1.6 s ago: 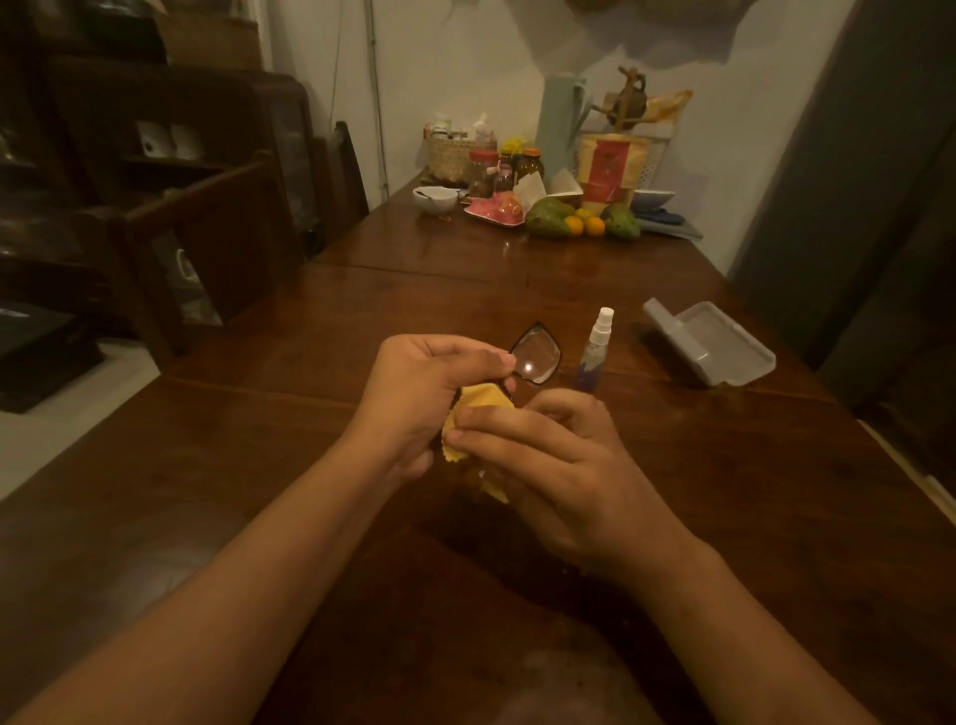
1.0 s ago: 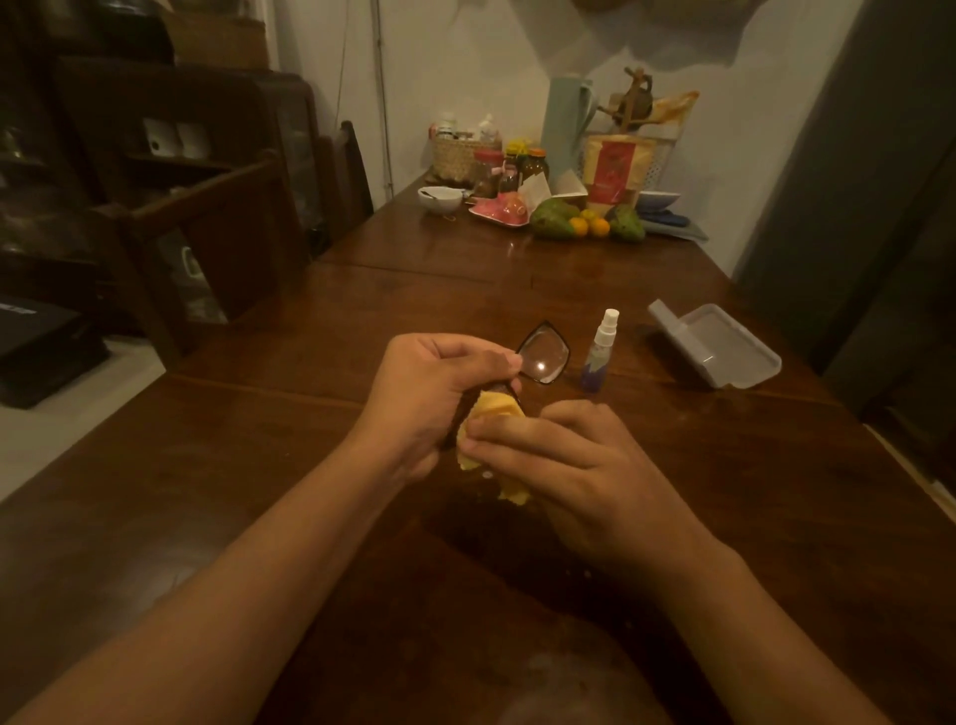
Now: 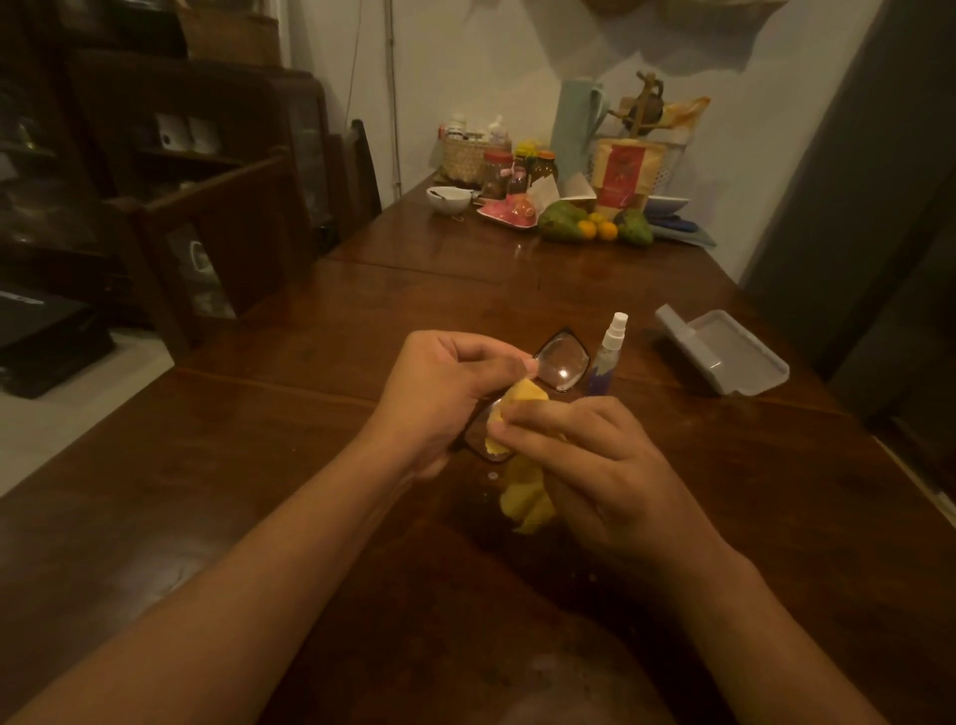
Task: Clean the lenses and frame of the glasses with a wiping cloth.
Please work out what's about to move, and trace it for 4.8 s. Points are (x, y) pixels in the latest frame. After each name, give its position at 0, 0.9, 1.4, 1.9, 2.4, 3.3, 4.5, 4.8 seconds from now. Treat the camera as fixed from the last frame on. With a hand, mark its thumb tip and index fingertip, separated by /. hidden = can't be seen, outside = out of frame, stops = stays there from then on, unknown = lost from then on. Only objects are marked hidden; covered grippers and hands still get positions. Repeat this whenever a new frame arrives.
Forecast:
yellow wiping cloth: (523, 463) (518, 402) (512, 441) (516, 474) (525, 473) (522, 464) (525, 393) (502, 421)
right hand: (539, 451)/(501, 408) (539, 446)/(502, 400) (535, 467)/(498, 438) (532, 465)/(499, 427) (538, 444)/(504, 407) (541, 448)/(502, 408) (543, 448)/(499, 396) (532, 467)/(490, 437)

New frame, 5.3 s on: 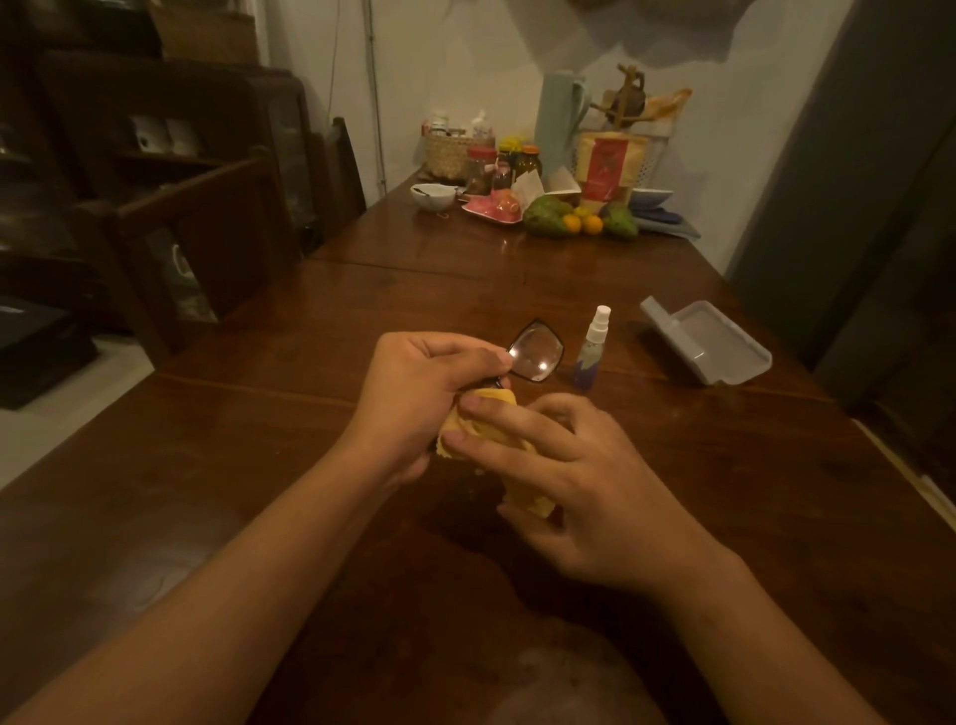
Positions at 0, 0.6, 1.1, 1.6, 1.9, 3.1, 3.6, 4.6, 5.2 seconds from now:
dark-framed eyeglasses: (511, 374) (506, 373) (524, 397) (518, 402) (529, 401) (526, 408) (536, 411) (505, 424) (493, 465)
yellow wiping cloth: (485, 428) (520, 456) (585, 392) (552, 408) (565, 401) (559, 420) (568, 437) (587, 444) (576, 467)
left hand: (504, 359)/(506, 365) (502, 361)/(504, 363) (525, 376)/(527, 378) (523, 378)/(527, 377) (529, 382)/(534, 383) (534, 389)/(534, 382) (536, 391)/(541, 387) (508, 401)/(512, 409) (499, 391)/(514, 353)
right hand: (502, 510)/(452, 426) (540, 466)/(486, 407) (602, 387)/(600, 343) (563, 410)/(549, 364) (580, 386)/(573, 352) (577, 403)/(555, 367) (590, 394)/(579, 363) (616, 407)/(583, 383) (544, 476)/(543, 439)

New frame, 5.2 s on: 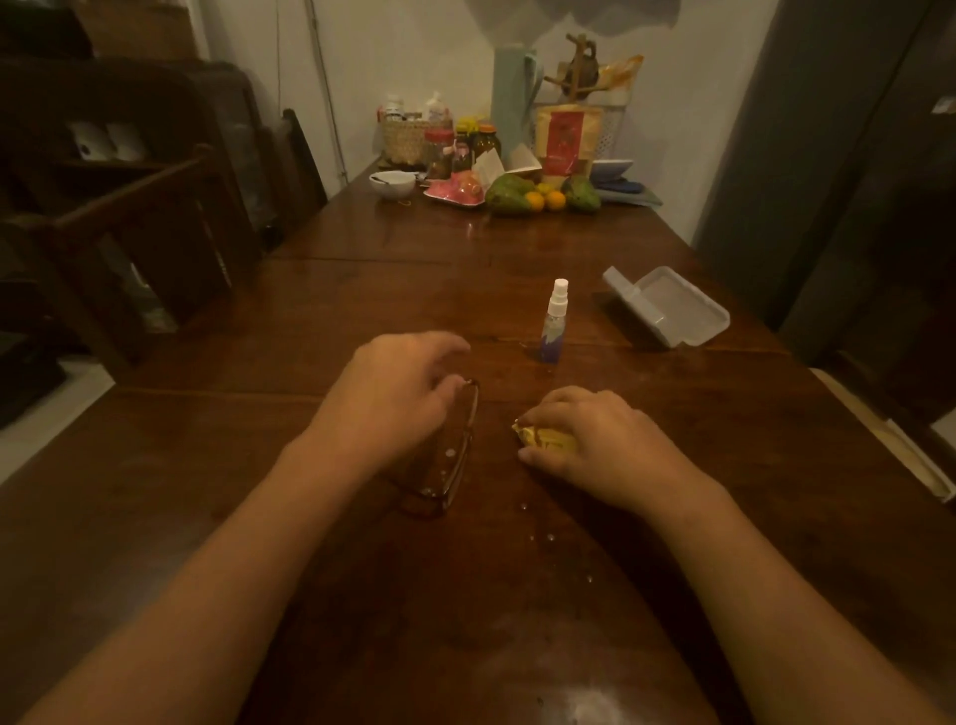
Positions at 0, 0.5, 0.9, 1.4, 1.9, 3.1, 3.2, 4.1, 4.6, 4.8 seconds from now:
dark-framed eyeglasses: (462, 444) (459, 451) (472, 446) (486, 420) (512, 419) (525, 435) (528, 440) (511, 416) (513, 403) (488, 406)
yellow wiping cloth: (545, 438) (535, 421) (490, 403) (457, 487) (497, 477) (541, 400) (541, 395) (504, 392) (495, 386) (483, 396)
left hand: (461, 371)/(473, 333) (446, 402)/(490, 374) (458, 388)/(451, 380) (454, 397)/(462, 387) (450, 434)/(472, 422) (488, 386)/(490, 377) (487, 388)/(488, 380) (463, 377)/(477, 355) (464, 366)/(489, 353) (463, 363)/(484, 346)
right hand: (514, 450)/(512, 414) (531, 425)/(504, 399) (490, 417)/(465, 374) (464, 490)/(425, 470) (518, 478)/(480, 468) (543, 416)/(513, 371) (538, 407)/(517, 369) (526, 407)/(499, 376) (526, 400)/(495, 372) (508, 403)/(476, 371)

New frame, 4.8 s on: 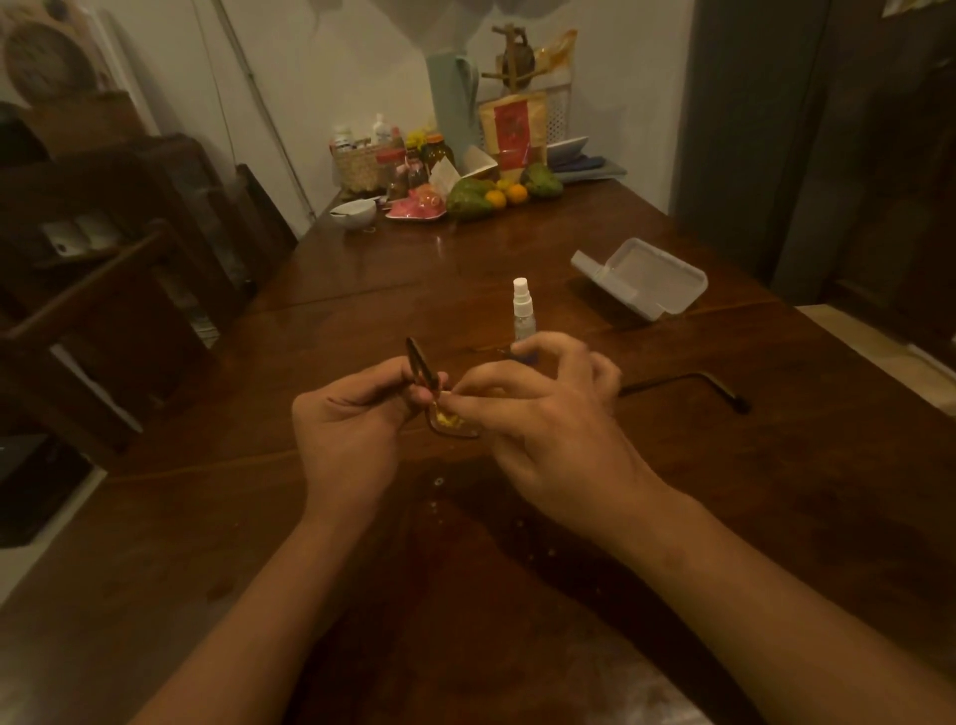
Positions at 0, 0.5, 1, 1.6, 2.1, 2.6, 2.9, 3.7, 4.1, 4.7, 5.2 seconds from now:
dark-framed eyeglasses: (456, 431) (448, 430) (437, 430) (440, 394) (446, 401) (451, 401) (445, 397) (445, 390) (442, 394) (430, 388) (434, 385)
yellow wiping cloth: (450, 420) (448, 414) (439, 415) (433, 436) (474, 405) (472, 426) (479, 414) (460, 435) (459, 445) (449, 416) (433, 408)
left hand: (425, 390)/(435, 372) (420, 387)/(428, 368) (416, 380)/(422, 363) (404, 385)/(401, 347) (412, 385)/(409, 364) (410, 378)/(415, 365) (398, 379)/(406, 358) (395, 378)/(403, 345) (394, 380)/(406, 351) stops
right hand: (478, 423)/(438, 397) (478, 432)/(441, 392) (468, 440)/(436, 390) (475, 446)/(435, 416) (496, 417)/(466, 397) (491, 428)/(469, 407) (494, 415)/(472, 386) (479, 437)/(440, 400) (482, 442)/(432, 413) (470, 444)/(439, 396) (467, 441)/(436, 393)

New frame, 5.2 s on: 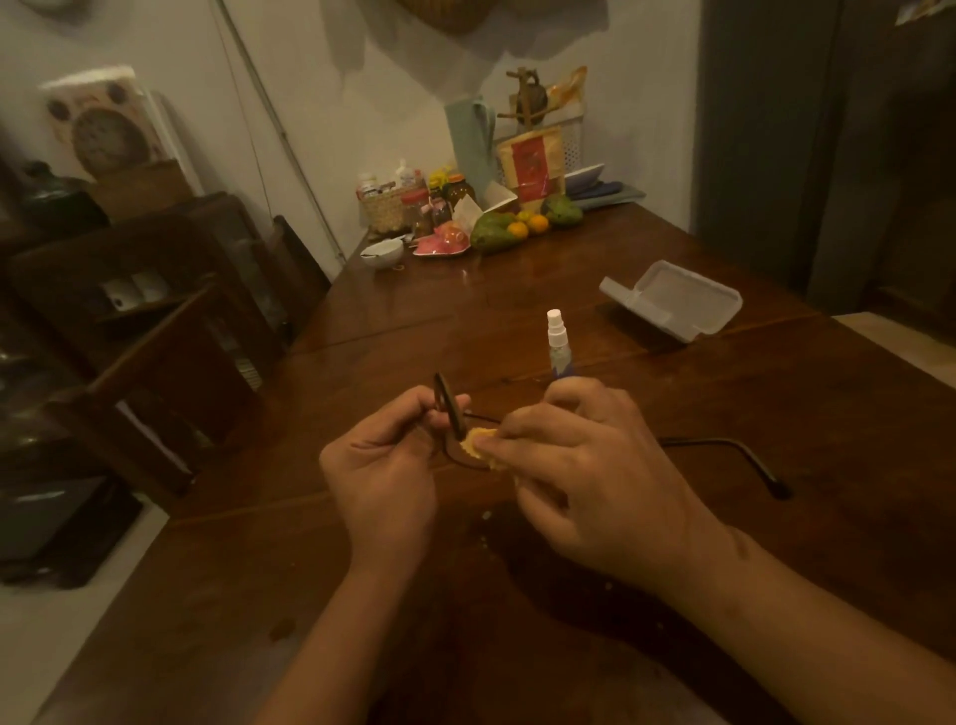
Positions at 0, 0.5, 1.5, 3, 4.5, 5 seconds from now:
yellow wiping cloth: (481, 444) (482, 442) (459, 442) (477, 436) (512, 436) (555, 431)
left hand: (436, 413)/(453, 394) (436, 414)/(448, 399) (437, 414)/(446, 389) (434, 413)/(444, 390) (441, 400)/(463, 382) (408, 397)/(414, 376)
right hand: (517, 476)/(483, 429) (517, 475)/(481, 418) (497, 485)/(456, 427) (509, 468)/(475, 419) (539, 448)/(499, 421) (566, 431)/(537, 404)

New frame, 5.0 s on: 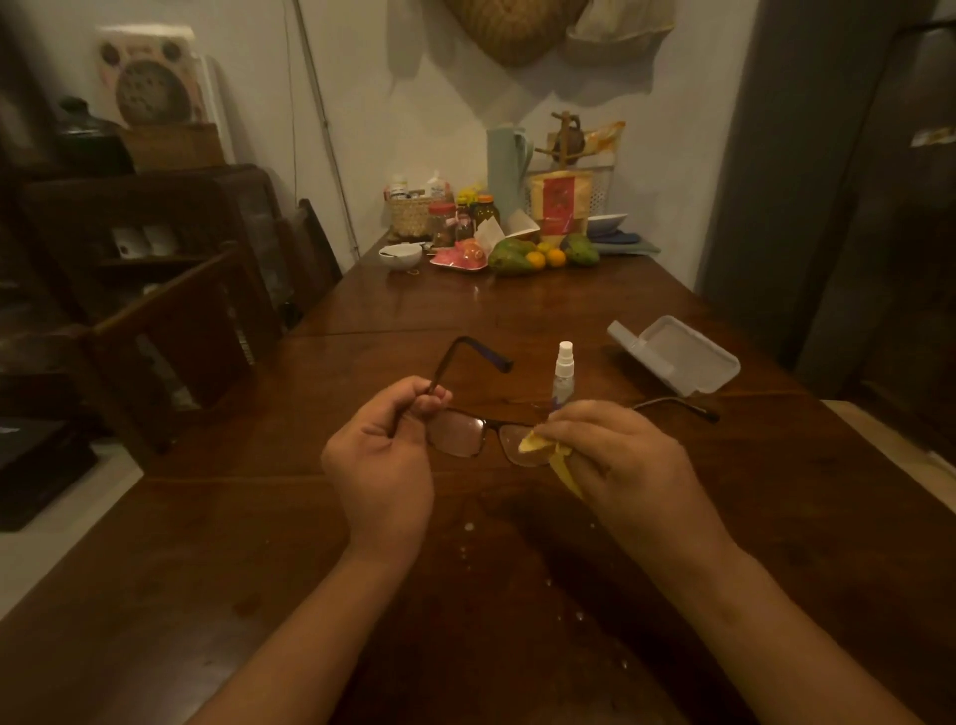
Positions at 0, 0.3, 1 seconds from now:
dark-framed eyeglasses: (493, 428) (498, 426) (478, 410)
yellow wiping cloth: (553, 456) (538, 458) (520, 444)
left hand: (420, 397)/(434, 378) (424, 397)/(441, 376) (400, 393)/(404, 368)
right hand: (563, 457)/(540, 426) (544, 463)/(519, 431) (535, 468)/(525, 417)

